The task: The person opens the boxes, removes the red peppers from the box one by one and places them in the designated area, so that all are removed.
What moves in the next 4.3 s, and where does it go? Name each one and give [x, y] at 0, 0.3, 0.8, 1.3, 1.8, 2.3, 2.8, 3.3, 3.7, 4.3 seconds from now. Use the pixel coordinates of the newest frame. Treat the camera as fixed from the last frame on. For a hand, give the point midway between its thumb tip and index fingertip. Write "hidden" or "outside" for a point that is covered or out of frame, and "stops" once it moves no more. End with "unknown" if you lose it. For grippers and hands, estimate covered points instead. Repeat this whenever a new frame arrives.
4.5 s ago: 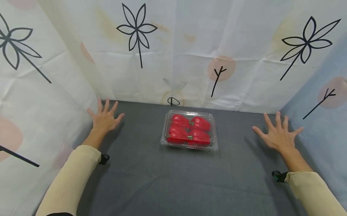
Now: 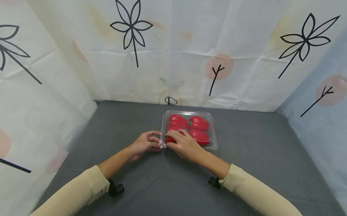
right hand: [166, 148] [167, 148] [167, 147] [168, 146] [168, 146] [167, 144] [174, 143] [196, 136] [203, 135] [206, 135]

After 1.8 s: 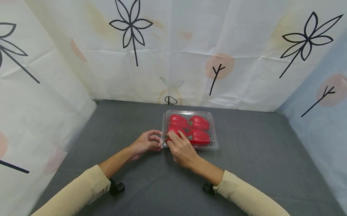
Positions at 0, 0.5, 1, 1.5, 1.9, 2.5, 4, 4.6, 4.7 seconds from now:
clear plastic clamshell box: [189, 130] [188, 130] [189, 130] [188, 130] [188, 130] [187, 131] [187, 134] [189, 138] [189, 138]
red bell pepper: [200, 137] [200, 137] [200, 137] [200, 137] [200, 137] [200, 137] [198, 146] [200, 155] [200, 156]
red bell pepper: [200, 123] [200, 123] [200, 123] [200, 123] [200, 123] [200, 123] [200, 129] [201, 138] [201, 139]
red bell pepper: [176, 131] [176, 131] [176, 131] [176, 131] [176, 131] [176, 131] [174, 143] [176, 152] [175, 153]
left hand: [161, 140] [160, 139] [161, 139] [161, 138] [160, 137] [161, 136] [160, 137] [161, 147] [161, 148]
right hand: [169, 146] [167, 144] [174, 143] [197, 136] [204, 135] [207, 136] [215, 125] [219, 106] [219, 105]

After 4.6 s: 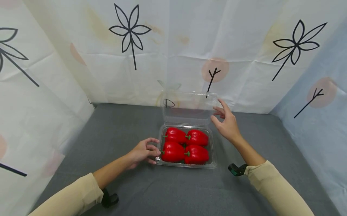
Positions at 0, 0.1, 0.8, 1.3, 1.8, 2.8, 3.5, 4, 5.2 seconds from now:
red bell pepper: [197, 154] [197, 155] [198, 161] [199, 162] [199, 162] [199, 161] stops
red bell pepper: [173, 152] [173, 153] [174, 158] stops
right hand: [215, 107] [215, 107] [208, 119] [207, 125] [205, 131] [196, 160] [197, 162] [197, 162] [198, 159]

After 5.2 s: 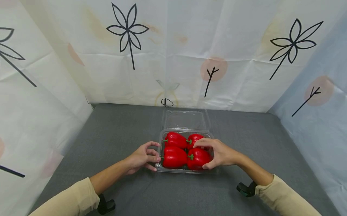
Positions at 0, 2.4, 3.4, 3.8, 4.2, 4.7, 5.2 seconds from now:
red bell pepper: [200, 159] [241, 125] [242, 128] stops
red bell pepper: [196, 140] [196, 140] [196, 140] [196, 140] [196, 140] [196, 140] [196, 147]
right hand: [197, 158] [244, 120] [244, 120] [230, 118] [210, 130] [196, 146] [196, 146]

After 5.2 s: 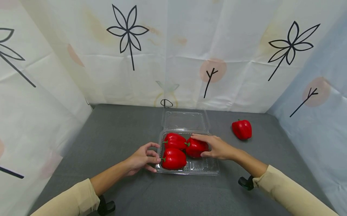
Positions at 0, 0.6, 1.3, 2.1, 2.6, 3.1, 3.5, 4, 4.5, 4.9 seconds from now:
red bell pepper: [196, 147] [196, 147] [198, 146] [214, 128] [222, 125] [226, 126] [225, 129] stops
right hand: [196, 147] [196, 146] [197, 146] [213, 127] [221, 125] [225, 126] [224, 128] [224, 125] [206, 128] [192, 139]

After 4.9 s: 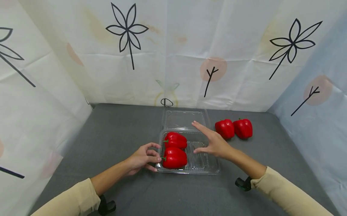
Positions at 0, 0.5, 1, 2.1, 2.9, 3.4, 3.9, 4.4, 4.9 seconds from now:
red bell pepper: [175, 158] [175, 158] [175, 158] [175, 158] [175, 158] [177, 155] [193, 147] [216, 139] [237, 137]
right hand: [192, 139] [178, 153] [175, 156] [172, 158] [172, 156] [174, 154] [191, 146] [215, 138] [239, 136]

